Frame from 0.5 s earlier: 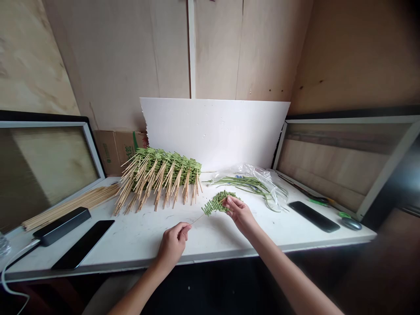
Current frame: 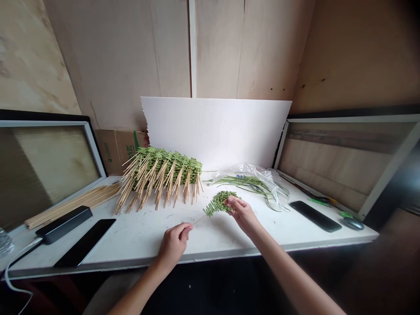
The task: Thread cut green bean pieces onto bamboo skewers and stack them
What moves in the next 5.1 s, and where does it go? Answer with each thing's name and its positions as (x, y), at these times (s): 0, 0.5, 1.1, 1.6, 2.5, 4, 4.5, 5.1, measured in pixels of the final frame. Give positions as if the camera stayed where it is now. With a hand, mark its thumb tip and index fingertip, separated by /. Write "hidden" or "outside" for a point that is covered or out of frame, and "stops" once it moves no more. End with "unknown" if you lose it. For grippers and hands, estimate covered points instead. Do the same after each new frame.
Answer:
right hand: (230, 199)/(227, 200) (229, 199)/(227, 201) (228, 198)/(226, 200) (227, 200)/(224, 202) (224, 203)/(221, 205) (228, 201)/(228, 201) (230, 200)/(229, 195) (232, 198)/(230, 196)

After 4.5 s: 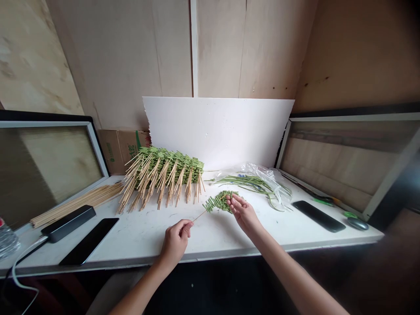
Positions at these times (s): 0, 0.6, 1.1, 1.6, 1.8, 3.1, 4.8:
right hand: (232, 199)/(231, 195) (234, 198)/(232, 195) (232, 199)/(230, 197) (231, 198)/(229, 197) (230, 199)/(228, 198) (227, 201)/(224, 202) (243, 192)/(233, 196)

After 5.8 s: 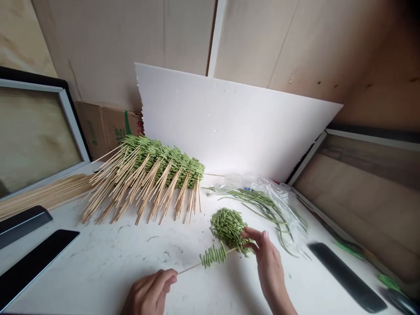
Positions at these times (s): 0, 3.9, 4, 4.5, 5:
bamboo skewer with green bean pieces: (207, 259) (162, 281) stops
long green bean: hidden (239, 180) (242, 183) (233, 200) (174, 300)
right hand: (261, 231)/(245, 229) (282, 195)/(283, 188) (283, 197)/(284, 190) (275, 212)/(276, 204) (241, 283)/(232, 280)

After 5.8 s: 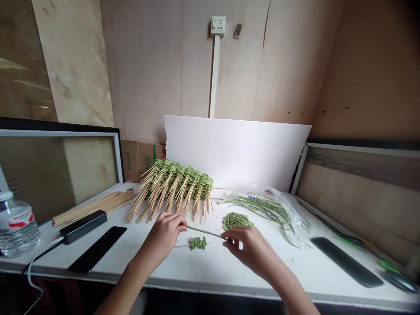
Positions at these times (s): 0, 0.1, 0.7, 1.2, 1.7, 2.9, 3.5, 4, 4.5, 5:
long green bean: (202, 231) (202, 228) (188, 241) (189, 233) (186, 235) (161, 248) (165, 249) (185, 270) (186, 270) (188, 268)
left hand: (185, 226)/(187, 229) (181, 223)/(183, 227) (209, 237)/(212, 234) (200, 232)/(203, 231) (200, 233)/(204, 234) (204, 241)/(208, 251) (210, 244)/(212, 253) (206, 232)/(209, 237) (207, 233)/(203, 239) (208, 233)/(207, 228)
right hand: (227, 240)/(220, 240) (230, 237)/(223, 236) (216, 236)/(210, 234) (215, 243)/(211, 242) (216, 244)/(211, 245) (209, 244)/(209, 250) (217, 234)/(216, 240) (245, 220)/(245, 225) (261, 233)/(264, 239) (247, 222)/(248, 230)

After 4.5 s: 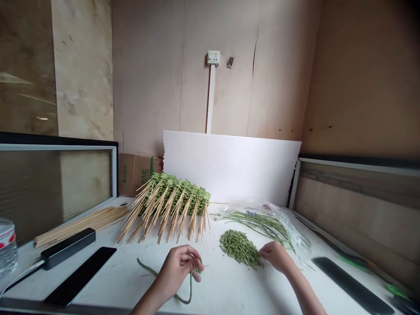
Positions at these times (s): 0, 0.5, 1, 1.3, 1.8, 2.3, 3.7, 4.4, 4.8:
long green bean: (180, 299) (182, 297) (162, 281) (160, 276) (157, 281) (157, 279) stops
left hand: (203, 254)/(199, 260) (204, 253)/(203, 248) (210, 264)/(209, 248) (210, 263)/(208, 264) (209, 264)/(210, 268) (204, 272)/(209, 283) (200, 256)/(201, 262) (204, 270)/(201, 254) (203, 269)/(202, 268)
right hand: (260, 253)/(264, 260) (245, 240)/(246, 250) (208, 262)/(209, 265) (215, 258)/(215, 256) (210, 265)/(207, 265) (209, 268)/(209, 276) (212, 257)/(210, 259) (205, 272)/(204, 271) (207, 267)/(206, 260)

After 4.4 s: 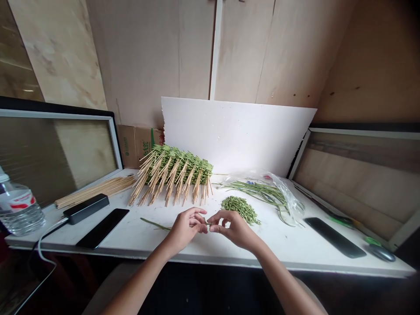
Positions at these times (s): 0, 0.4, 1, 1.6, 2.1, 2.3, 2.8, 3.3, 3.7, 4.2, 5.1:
left hand: (209, 225)/(206, 214) (208, 224)/(207, 223) (203, 234)/(210, 241) (207, 228)/(209, 238) (205, 217)/(211, 221) (207, 219)/(211, 221) (209, 222)/(208, 214) (209, 222)/(210, 224) (204, 228)/(211, 234) (205, 217)/(209, 219) (209, 222)/(206, 211)
right hand: (210, 226)/(209, 226) (212, 222)/(211, 218) (208, 229)/(211, 235) (211, 221)/(211, 229) (218, 216)/(218, 220) (217, 221)/(219, 227) (209, 223)/(207, 222) (211, 218)/(208, 221) (211, 222)/(211, 228) (220, 217)/(219, 219) (209, 221)/(208, 222)

